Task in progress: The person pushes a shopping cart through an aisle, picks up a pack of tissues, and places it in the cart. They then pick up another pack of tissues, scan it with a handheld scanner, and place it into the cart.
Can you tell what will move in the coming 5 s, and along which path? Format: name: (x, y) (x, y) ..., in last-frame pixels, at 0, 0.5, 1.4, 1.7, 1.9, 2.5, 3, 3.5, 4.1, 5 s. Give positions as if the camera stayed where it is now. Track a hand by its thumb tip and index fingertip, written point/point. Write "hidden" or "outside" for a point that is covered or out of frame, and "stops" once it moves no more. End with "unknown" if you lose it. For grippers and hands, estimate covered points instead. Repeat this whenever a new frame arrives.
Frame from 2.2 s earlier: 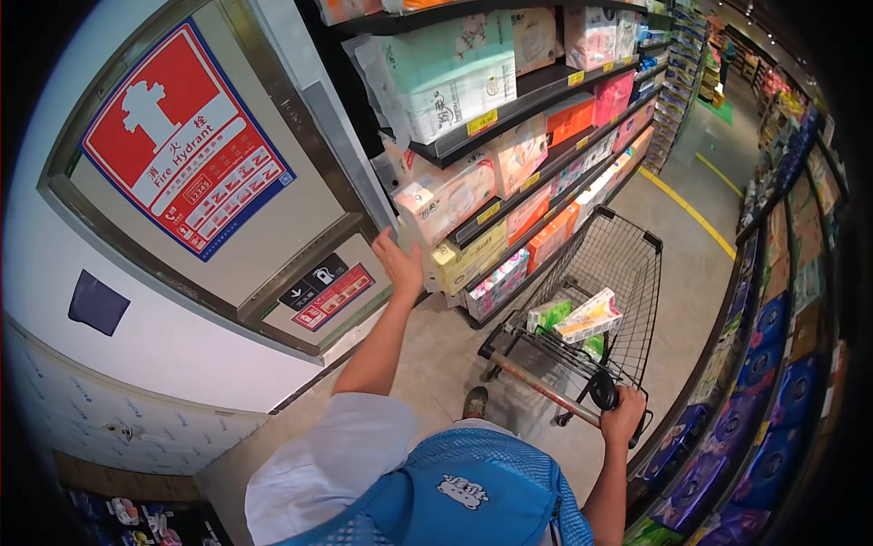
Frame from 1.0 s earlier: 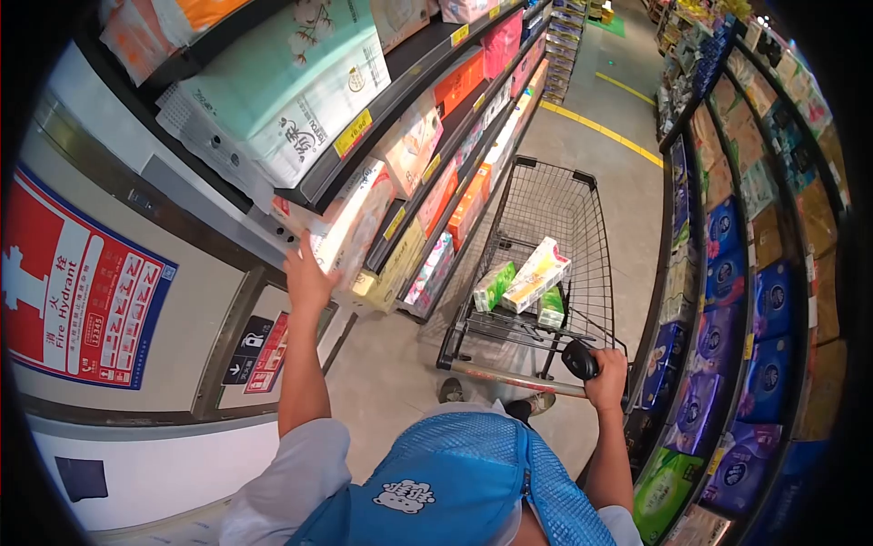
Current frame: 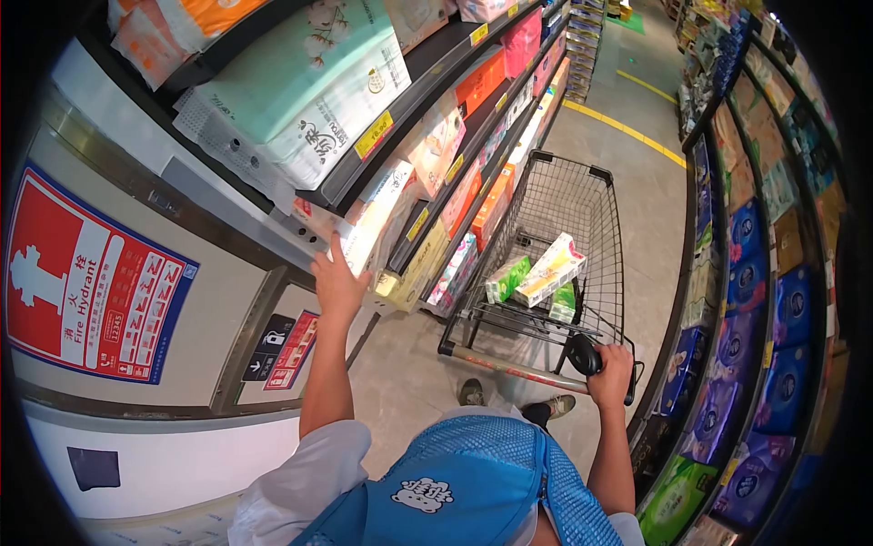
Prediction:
peach and white tissue pack: (378, 216) (376, 217) (375, 216) (375, 217) (376, 216) (379, 218) (383, 219) (387, 221) (363, 243) (365, 232)
left hand: (366, 275)/(333, 233) (367, 275)/(334, 233) (367, 274)/(333, 232) (368, 275)/(335, 233) (370, 275)/(335, 233) (373, 277)/(338, 234) (376, 279)/(342, 236) (378, 285)/(345, 240) (361, 288)/(321, 258) (359, 271)/(323, 246)

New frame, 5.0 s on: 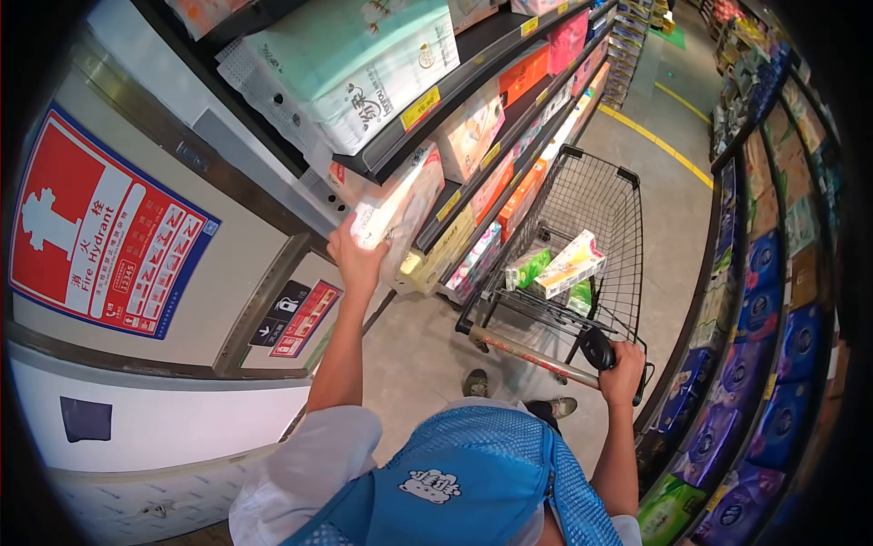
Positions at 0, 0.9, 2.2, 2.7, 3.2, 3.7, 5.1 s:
black wire shopping cart: (569, 266) (579, 266) (600, 260) stops
peach and white tissue pack: (398, 205) (391, 226) (551, 302) (543, 294) (538, 291) (537, 292) (621, 294)
black handheld barcode scanner: (597, 349) (597, 350) (649, 354) (636, 331) (638, 346) (635, 351) (667, 358)
left hand: (386, 244)/(352, 214) (377, 274)/(339, 250) (492, 322)/(499, 319) (481, 292)/(487, 294) (479, 278)/(486, 294) (476, 284)/(483, 295) (562, 352)/(579, 291)
right hand: (610, 361)/(610, 347) (610, 360)/(609, 348) (651, 364)/(655, 353) (639, 344)/(642, 332) (640, 360)/(643, 351) (638, 362)/(641, 356) (660, 366)/(667, 354)

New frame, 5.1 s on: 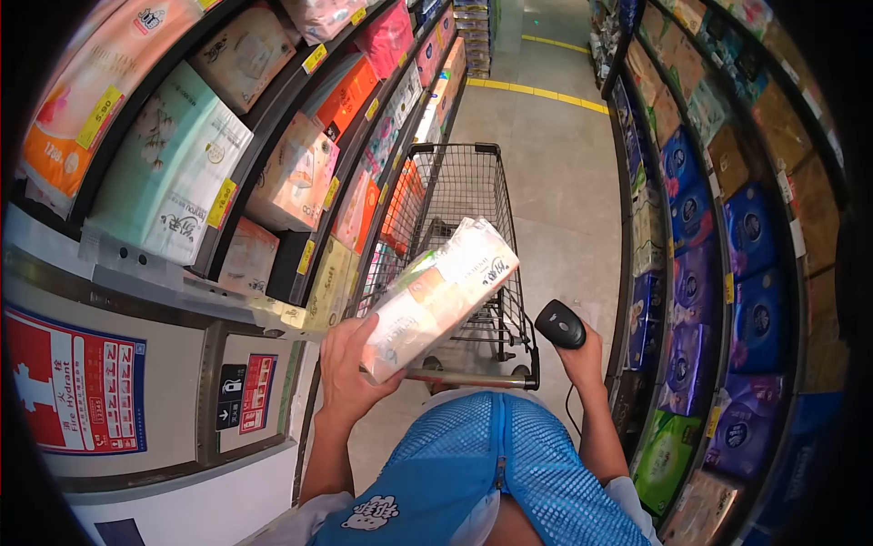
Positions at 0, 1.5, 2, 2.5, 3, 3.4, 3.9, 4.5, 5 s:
peach and white tissue pack: (439, 298) (420, 288) (388, 297) (390, 308) (394, 307) (393, 307) (392, 302) (389, 294) (384, 292)
black handheld barcode scanner: (561, 325) (522, 343) (516, 340) (502, 338) (477, 347) (473, 345) (473, 344) (455, 326) (463, 311)
left hand: (399, 372)/(376, 318) (389, 338)/(356, 296) (330, 315)/(326, 312) (333, 327)/(337, 327) (336, 325)/(340, 327) (336, 325)/(345, 327) (333, 323)/(353, 325) (331, 321)/(363, 325) (326, 322)/(361, 326)
right hand: (554, 336)/(560, 320) (517, 356)/(521, 340) (513, 354)/(517, 337) (506, 351)/(507, 336) (489, 355)/(487, 341) (484, 351)/(484, 339) (482, 351)/(481, 336) (464, 334)/(464, 320) (466, 323)/(468, 308)

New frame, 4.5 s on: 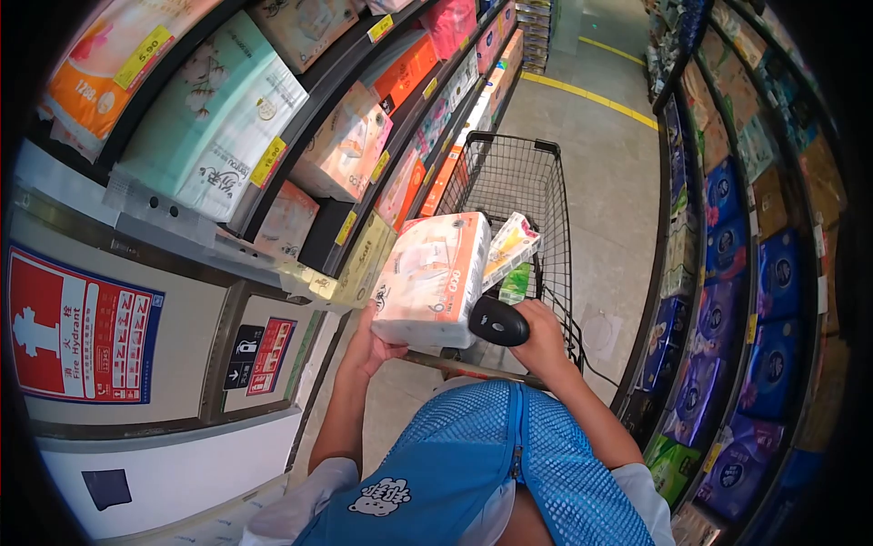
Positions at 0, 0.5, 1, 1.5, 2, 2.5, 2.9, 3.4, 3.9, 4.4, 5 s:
black wire shopping cart: (507, 248) (507, 248) (507, 248) (507, 248) (507, 248) (507, 248) (507, 248) (500, 249) (497, 253) (488, 256) (487, 255)
peach and white tissue pack: (431, 278) (426, 276) (433, 279) (450, 262) (469, 270) (467, 270) (468, 270) (475, 234) (499, 255) (481, 263) (456, 253)
black handheld barcode scanner: (498, 322) (508, 309) (544, 289) (561, 337) (584, 305) (583, 313) (575, 315) (550, 333) (552, 327) (536, 346) (524, 349)
left hand: (368, 298)/(399, 306) (362, 299)/(397, 307) (370, 302)/(399, 309) (380, 293)/(412, 292) (386, 288)/(416, 282) (386, 286)/(409, 282) (401, 287)/(403, 273) (451, 285)/(424, 237) (479, 297)/(462, 244) (475, 298)/(455, 243) (444, 268)/(400, 229)
right hand: (505, 332)/(507, 318) (509, 321)/(514, 306) (548, 304)/(555, 288) (563, 353)/(566, 332) (584, 322)/(590, 305) (584, 326)/(592, 314) (578, 328)/(586, 322) (557, 341)/(562, 334) (560, 338)/(564, 328) (547, 358)/(550, 346) (538, 355)/(538, 348)

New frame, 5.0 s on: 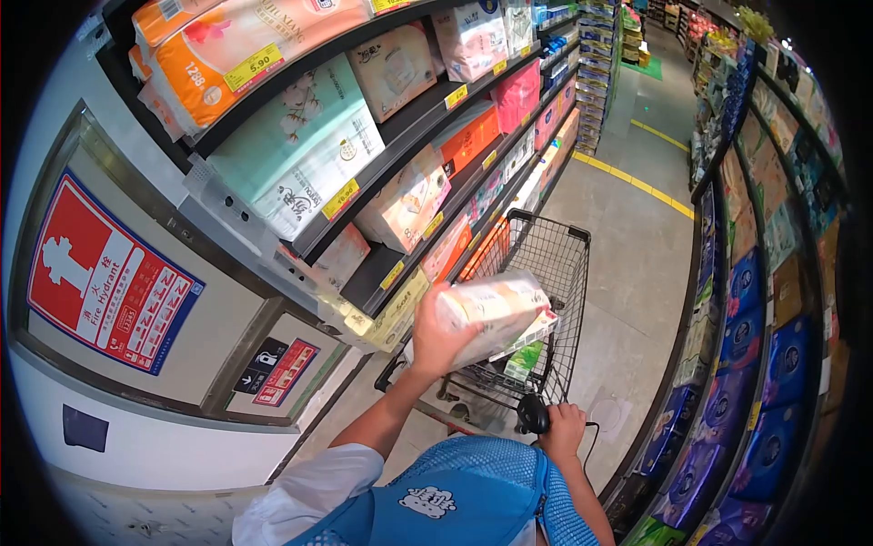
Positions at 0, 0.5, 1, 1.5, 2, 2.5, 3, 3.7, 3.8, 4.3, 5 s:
peach and white tissue pack: (491, 317) (459, 233) (386, 105) (377, 79) (410, 64) (407, 71) (426, 69) (412, 71) (413, 70) (414, 71) (444, 87)
black handheld barcode scanner: (533, 414) (534, 411) (535, 410) (535, 399) stops
left hand: (478, 328)/(447, 286) (441, 261)/(386, 223) (384, 145)/(315, 133) (380, 102)/(317, 102) (416, 58)/(357, 64) (420, 79)/(364, 69) (406, 86)/(384, 77) (409, 81)/(378, 86) (406, 81)/(382, 90) (411, 102)/(378, 90) (470, 140)/(475, 101)
right hand: (546, 421)/(547, 414) (546, 418)/(547, 410) (545, 424)/(546, 415) (545, 411)/(547, 401) stops

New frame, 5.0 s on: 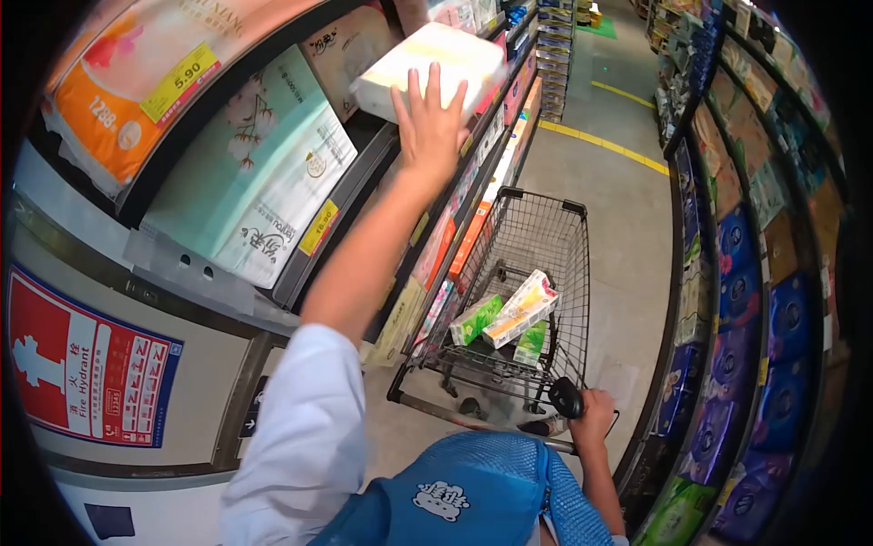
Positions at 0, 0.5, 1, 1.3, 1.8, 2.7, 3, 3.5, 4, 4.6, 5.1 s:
black wire shopping cart: (514, 307) (513, 310) (509, 309) (498, 314) (491, 306) (504, 305) stops
peach and white tissue pack: (430, 72) (533, 226) stops
black handheld barcode scanner: (566, 397) (566, 397) (565, 391) (627, 390) (701, 395) (692, 347) (687, 293) (675, 217) (654, 202) (643, 193) (645, 187)
left hand: (466, 134)/(472, 87) (451, 217)/(449, 213) (502, 391)/(507, 378) (497, 384)/(499, 372) (476, 374)/(472, 376) (566, 237)/(570, 241) (630, 259)/(625, 259) (646, 225)/(643, 229) (644, 186)/(641, 190) (661, 215)/(663, 221) (628, 231)/(629, 238)
right hand: (574, 406)/(578, 398) (575, 405)/(578, 396) (573, 401)/(578, 388) (631, 398)/(637, 389) (696, 401)/(701, 394) (688, 354)/(692, 355) (686, 298)/(690, 301) (675, 221)/(677, 222) (656, 205)/(656, 204) (648, 194)/(644, 194) (650, 188)/(644, 188)

